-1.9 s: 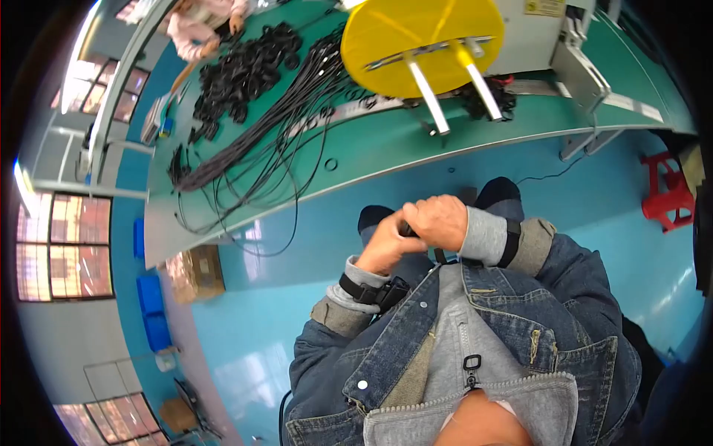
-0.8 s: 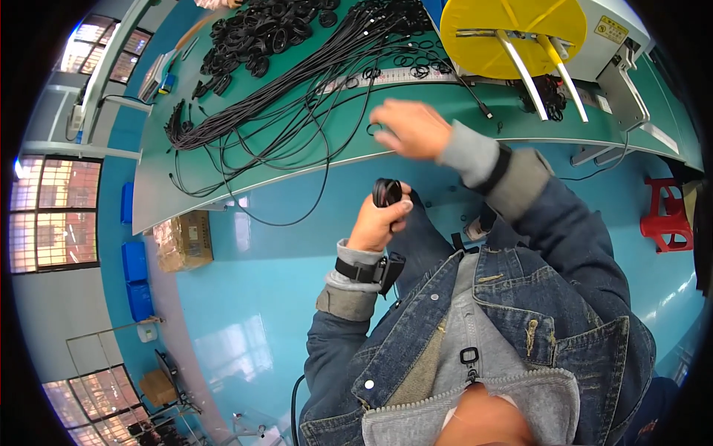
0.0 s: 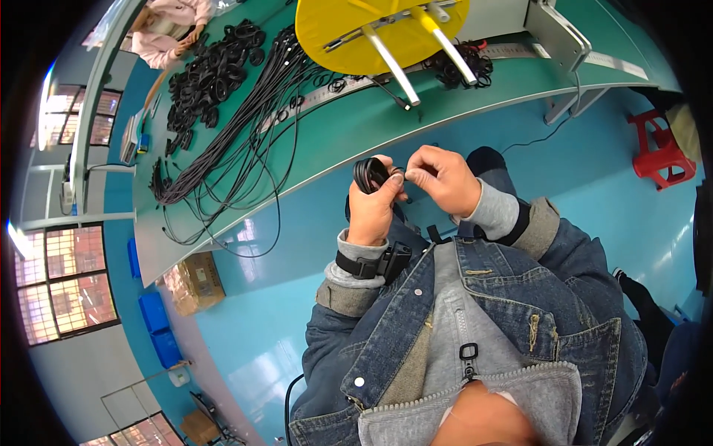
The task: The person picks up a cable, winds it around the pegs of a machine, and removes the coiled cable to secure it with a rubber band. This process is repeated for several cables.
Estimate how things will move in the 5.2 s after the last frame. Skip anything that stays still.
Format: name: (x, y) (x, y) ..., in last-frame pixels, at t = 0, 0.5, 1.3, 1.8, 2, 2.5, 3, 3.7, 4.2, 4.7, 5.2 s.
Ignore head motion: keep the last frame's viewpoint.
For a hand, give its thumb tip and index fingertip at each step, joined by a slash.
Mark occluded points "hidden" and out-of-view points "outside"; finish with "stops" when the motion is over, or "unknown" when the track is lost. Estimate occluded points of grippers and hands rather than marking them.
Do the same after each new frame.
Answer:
black cable: (370, 174) (381, 185) (413, 189) (185, 93) hidden hidden hidden hidden hidden hidden hidden
black rubber band: (401, 173) (414, 164) hidden hidden hidden hidden hidden hidden hidden hidden hidden
black cable: hidden hidden hidden hidden hidden (255, 75) (197, 199) (405, 207) (419, 68) (385, 31) (385, 33)
left hand: (397, 176)/(388, 161) (404, 197)/(401, 181) (429, 208)/(418, 186) (211, 83)/(217, 86) (278, 84)/(273, 85) (247, 75)/(244, 71) (199, 210)/(198, 197) (386, 176)/(378, 140) (387, 78)/(389, 64) (363, 43)/(362, 47) (357, 55)/(359, 53)
right hand: (409, 173)/(413, 173) (422, 179)/(407, 177) (401, 199)/(404, 177) (412, 185)/(417, 171) (419, 181)/(425, 172) (429, 181)/(432, 176) (376, 185)/(379, 114) (441, 175)/(448, 164) (488, 77)/(486, 58) (428, 43)/(443, 34) (483, 101)/(498, 110)

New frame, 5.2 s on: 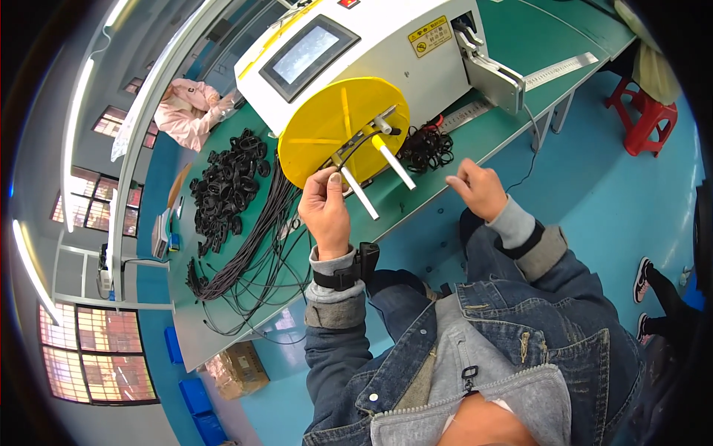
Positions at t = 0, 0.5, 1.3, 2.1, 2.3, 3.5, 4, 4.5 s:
black cable: (352, 151) (362, 164) (369, 161) (378, 166) (382, 165) (409, 247) (423, 254) (414, 249)
left hand: (336, 177)/(338, 173) (343, 187)/(334, 173) (378, 188)/(364, 169) (381, 190)/(350, 154) (385, 183)/(364, 161) (427, 249)/(428, 251) (439, 272)/(435, 267) (434, 260)/(432, 255)
right hand: (449, 178)/(464, 180) (455, 207)/(466, 208) (411, 189)/(425, 185) (390, 179)/(383, 128) (380, 178)/(386, 139) (415, 237)/(417, 222) (424, 256)/(424, 242) (415, 177)/(417, 172)

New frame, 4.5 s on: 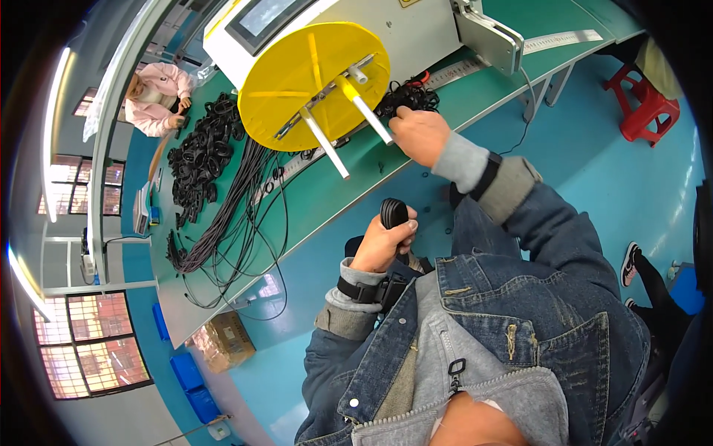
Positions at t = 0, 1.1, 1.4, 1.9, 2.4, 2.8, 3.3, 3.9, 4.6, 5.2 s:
black cable: (393, 213) (363, 215) (385, 222) (352, 228) hidden hidden hidden hidden hidden hidden
black cable: hidden hidden hidden hidden hidden (238, 165) (154, 201) (303, 261) (356, 161) (327, 103)
left hand: (415, 226)/(413, 220) (383, 223)/(380, 213) (400, 242)/(400, 230) (363, 227)/(362, 226) (267, 185)/(254, 189) (230, 162)/(235, 163) (157, 222)/(164, 217) (271, 270)/(281, 268) (326, 187)/(321, 169) (312, 123)/(311, 126)
right hand: (396, 135)/(397, 130) (395, 213)/(389, 216) (389, 228)/(372, 212) (432, 204)/(435, 207) (426, 218)/(430, 221) (431, 216)/(436, 220) (409, 233)/(404, 221) (393, 215)/(385, 195) (404, 147)/(402, 130) (380, 97)/(395, 93)

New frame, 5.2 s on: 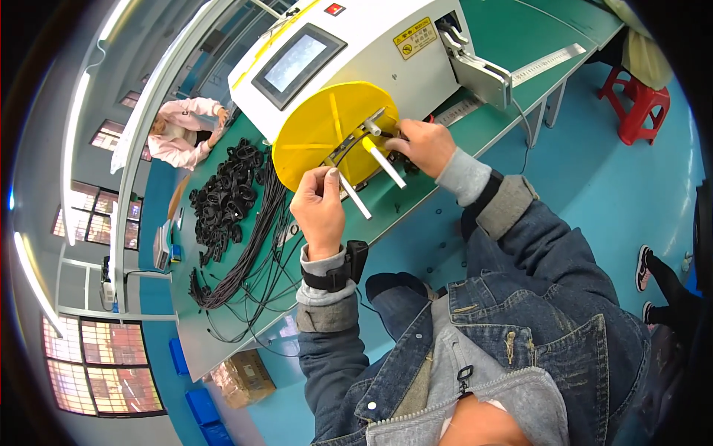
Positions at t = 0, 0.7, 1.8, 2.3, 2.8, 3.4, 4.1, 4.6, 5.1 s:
black cable: (346, 153) (342, 178) (370, 171) (370, 171) (375, 168) (376, 166) (408, 243) stops
left hand: (335, 172)/(334, 174) (333, 197)/(327, 184) (379, 195)/(360, 175) (369, 181)/(341, 154) (370, 182)/(336, 158) (374, 177)/(363, 175) (423, 241)/(426, 237) (421, 255)/(414, 253) (401, 231)/(418, 236)
right hand: (392, 145)/(404, 141) (455, 209)/(458, 209) (397, 181)/(405, 178) (389, 174)/(393, 167) (388, 164)/(390, 133) (374, 177)/(382, 151) (409, 231)/(409, 215) (413, 248)/(407, 234) (415, 236)/(412, 226)

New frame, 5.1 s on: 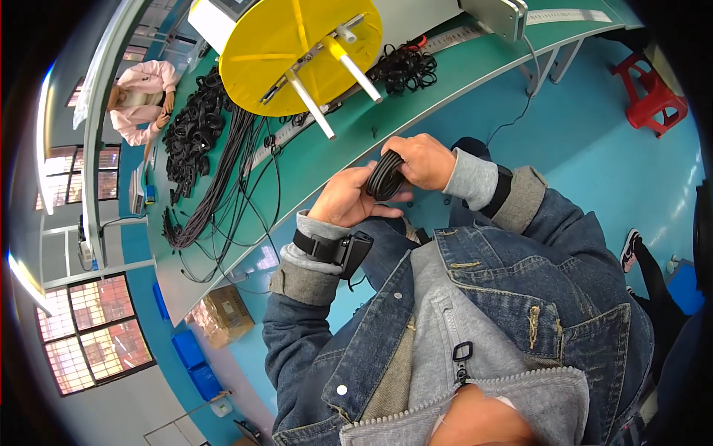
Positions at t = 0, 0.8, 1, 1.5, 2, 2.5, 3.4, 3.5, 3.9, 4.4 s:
black cable: (385, 176) (395, 194) (397, 195) (395, 197) (395, 198) (390, 186) (360, 151) (349, 155) (342, 171) (392, 196)
black rubber band: hidden hidden hidden hidden hidden hidden (396, 104) (380, 141) (382, 187) (406, 212)
left hand: (377, 158)/(397, 166) (391, 193)/(399, 202) (388, 197)/(394, 197) (415, 208)/(415, 206) (413, 211)/(411, 212) (408, 195)/(408, 192) (386, 154)/(382, 145) (377, 154)/(371, 143) (368, 170)/(365, 164) (403, 217)/(406, 200)
right hand: (394, 165)/(391, 154) (398, 177)/(393, 165) (397, 177)/(394, 167) (402, 191)/(402, 181) (399, 196)/(398, 185) (415, 157)/(409, 144) (396, 88)/(394, 98) (384, 130)/(385, 139) (396, 192)/(387, 195) (396, 196)/(376, 182)

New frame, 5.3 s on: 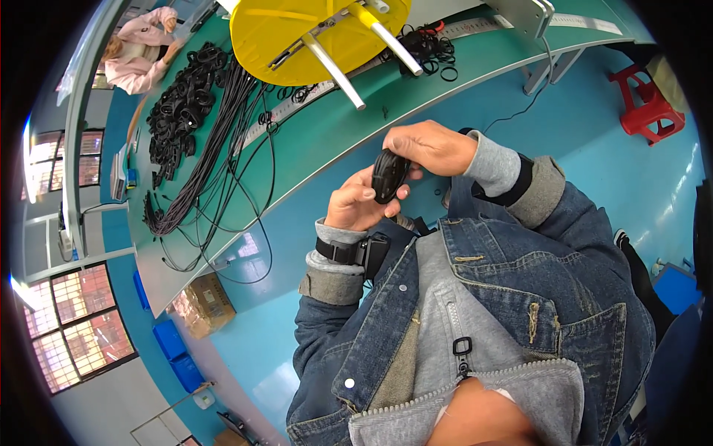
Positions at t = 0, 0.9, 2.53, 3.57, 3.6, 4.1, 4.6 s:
black cable: (389, 175) (386, 166) (155, 131) hidden hidden hidden hidden
black cable: hidden hidden hidden (173, 107) (168, 115) (307, 169) (341, 48)
left hand: (372, 186)/(405, 162) (392, 178)/(390, 169) (183, 118)/(186, 120) (169, 122)/(173, 116) (167, 131)/(171, 124) (269, 204)/(276, 190) (310, 82)/(305, 66)
right hand: (388, 143)/(390, 153) (408, 156)/(401, 143) (363, 180)/(373, 182) (385, 199)/(384, 191) (380, 197)/(377, 184) (427, 138)/(412, 109) (404, 44)/(402, 27)

